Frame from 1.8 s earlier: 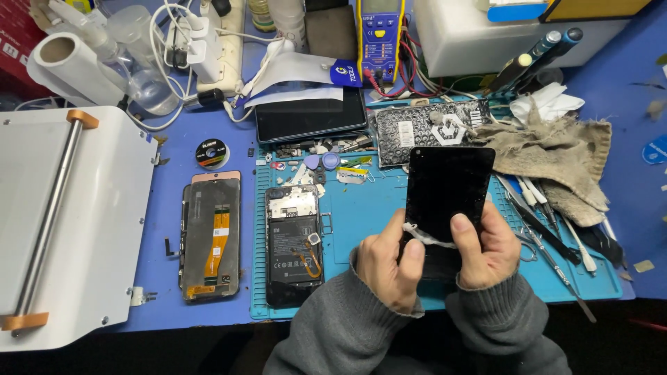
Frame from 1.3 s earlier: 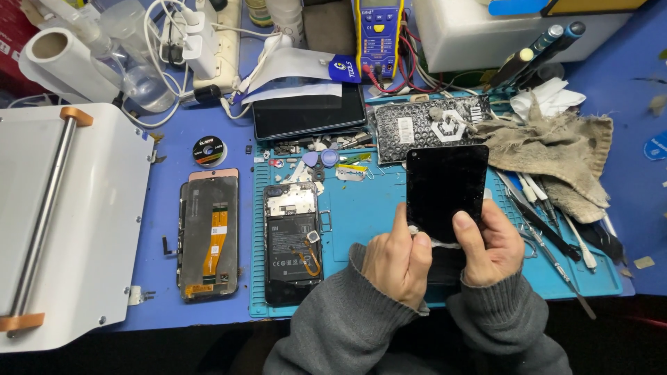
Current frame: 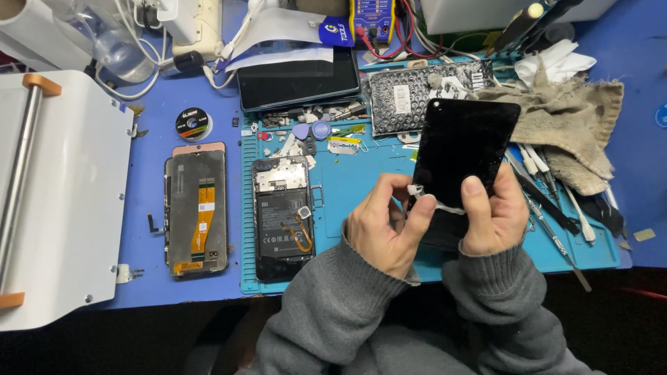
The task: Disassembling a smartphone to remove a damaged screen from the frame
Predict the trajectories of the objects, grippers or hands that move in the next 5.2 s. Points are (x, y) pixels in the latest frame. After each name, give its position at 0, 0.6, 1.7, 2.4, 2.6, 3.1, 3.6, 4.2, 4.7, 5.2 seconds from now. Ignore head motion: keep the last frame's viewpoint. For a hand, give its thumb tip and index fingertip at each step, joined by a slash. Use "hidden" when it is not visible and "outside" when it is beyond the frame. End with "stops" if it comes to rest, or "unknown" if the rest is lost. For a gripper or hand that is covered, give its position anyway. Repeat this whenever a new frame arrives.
black smartphone screen panel: (459, 174) (451, 175) (451, 177) (479, 165) (459, 175) (448, 178) (455, 177) (462, 174) (447, 173) (446, 173)
left hand: (432, 201)/(414, 192) (389, 192)/(418, 193) (407, 193)/(419, 207) (389, 208)/(423, 197) (400, 191)/(410, 184) (410, 204)/(414, 185) (412, 204)/(411, 208) (416, 202)/(418, 211) (425, 192)/(418, 200) (409, 205)/(423, 195)
right hand: (475, 171)/(469, 177) (471, 174)/(468, 185) (475, 178)/(472, 186) (494, 174)/(491, 157) (474, 181)/(470, 170) (469, 182)/(467, 189) (473, 180)/(472, 190) (479, 179)/(476, 187) (466, 173)/(462, 181) (467, 172)/(463, 180)

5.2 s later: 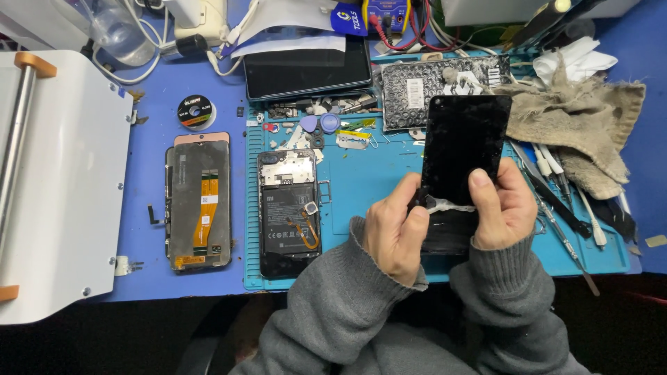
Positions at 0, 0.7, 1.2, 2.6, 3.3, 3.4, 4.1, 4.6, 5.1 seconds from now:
black smartphone screen panel: (462, 172) (465, 172) (468, 170) (456, 178) (458, 169) (459, 167) (450, 178) (478, 176) (474, 171)
left hand: (424, 205)/(437, 194) (416, 205)/(435, 207) (425, 204)/(445, 200) (422, 187)/(430, 209) (398, 178)/(420, 183) (433, 190)/(427, 185) (428, 197)/(423, 185) (437, 194)/(418, 174) (425, 201)/(432, 192)
right hand: (481, 171)/(476, 179) (484, 169)/(479, 177) (490, 170)/(485, 178) (476, 168)/(468, 173) (491, 173)/(479, 161) (481, 179)/(474, 165) (470, 194)/(465, 177) (463, 191)/(477, 165) (461, 175)/(474, 164)

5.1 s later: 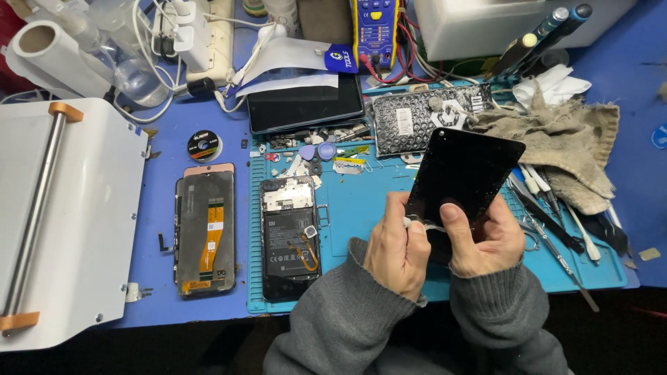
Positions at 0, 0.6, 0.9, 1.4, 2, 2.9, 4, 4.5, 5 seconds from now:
black smartphone screen panel: (459, 196) (462, 199) (451, 198) (445, 199) (452, 197) (447, 199) (455, 198) stops
left hand: (413, 226)/(421, 217) (422, 229)/(423, 202) (423, 224)/(430, 206) (411, 227)/(420, 198) (424, 220)/(419, 195) (411, 223)/(422, 220) (427, 221)/(409, 244) (423, 218)/(409, 246) (413, 225)/(415, 244)

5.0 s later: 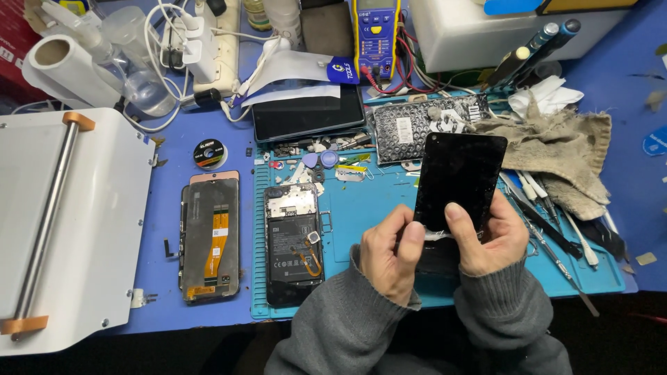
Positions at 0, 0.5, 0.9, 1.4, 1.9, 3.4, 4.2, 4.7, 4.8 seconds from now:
left hand: (416, 226)/(418, 245) (415, 226)/(419, 243) (425, 223)/(425, 244) (428, 221)/(424, 241) (424, 218)/(417, 242) (431, 233)/(423, 241) (412, 232)/(419, 237) (419, 234)/(417, 240) (413, 230)/(421, 233)
right hand: (453, 202)/(463, 196) (457, 207)/(466, 190) (458, 208)/(470, 203) (458, 198)/(468, 196) (461, 201)/(471, 183) (463, 204)/(475, 201) (457, 206)/(468, 193) (457, 208)/(468, 206) (458, 206)/(465, 198)

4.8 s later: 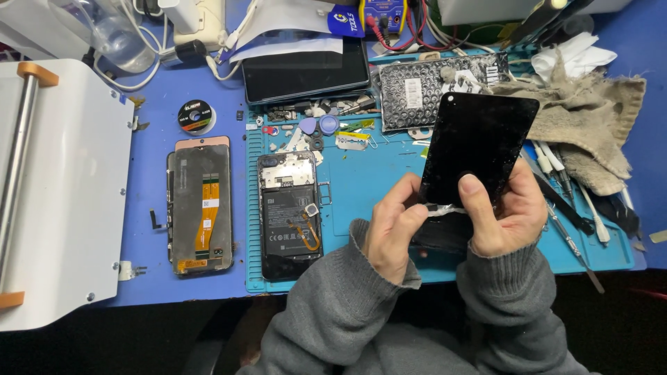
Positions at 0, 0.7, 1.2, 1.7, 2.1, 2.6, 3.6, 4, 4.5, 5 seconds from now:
black smartphone screen panel: (473, 170) (452, 170) (414, 161) (407, 154) (434, 155) (444, 157) (436, 155) (428, 157) (425, 160) (417, 159)
left hand: (423, 203)/(431, 207) (425, 205)/(434, 173) (390, 169)/(407, 145) (386, 184)/(396, 151) (420, 189)/(430, 202) (418, 191)/(431, 203) (407, 185)/(421, 209) (403, 182)/(407, 202) (402, 182)/(402, 159) (392, 188)/(402, 171)
right hand: (470, 178)/(479, 168) (470, 165)/(467, 170) (509, 165)/(487, 190) (458, 186)/(445, 176) (445, 187)/(434, 179) (448, 191)/(445, 174) (470, 188)/(441, 169) (447, 205)/(433, 171) (444, 198)/(431, 178) (443, 185)/(435, 197)

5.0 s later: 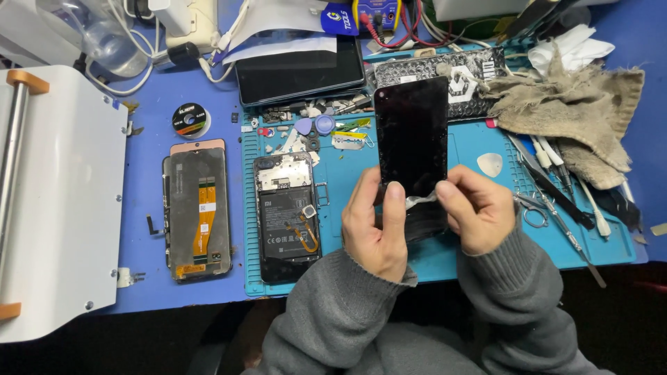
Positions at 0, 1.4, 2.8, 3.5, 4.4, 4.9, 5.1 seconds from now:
black smartphone screen panel: (414, 158) (399, 164) (400, 169) (401, 171) (404, 173) (398, 173) (363, 159)
left hand: (389, 188)/(399, 171) (405, 189)/(381, 170) (410, 185)/(388, 171) (403, 186)/(397, 182) (406, 185)/(398, 183) (409, 186)/(385, 179) (371, 185)/(330, 163)
right hand: (442, 183)/(433, 196) (436, 194)/(405, 188) (436, 195)/(414, 209) (433, 195)/(409, 212) (435, 202)/(412, 212) (417, 205)/(396, 191) (466, 182)/(416, 182)

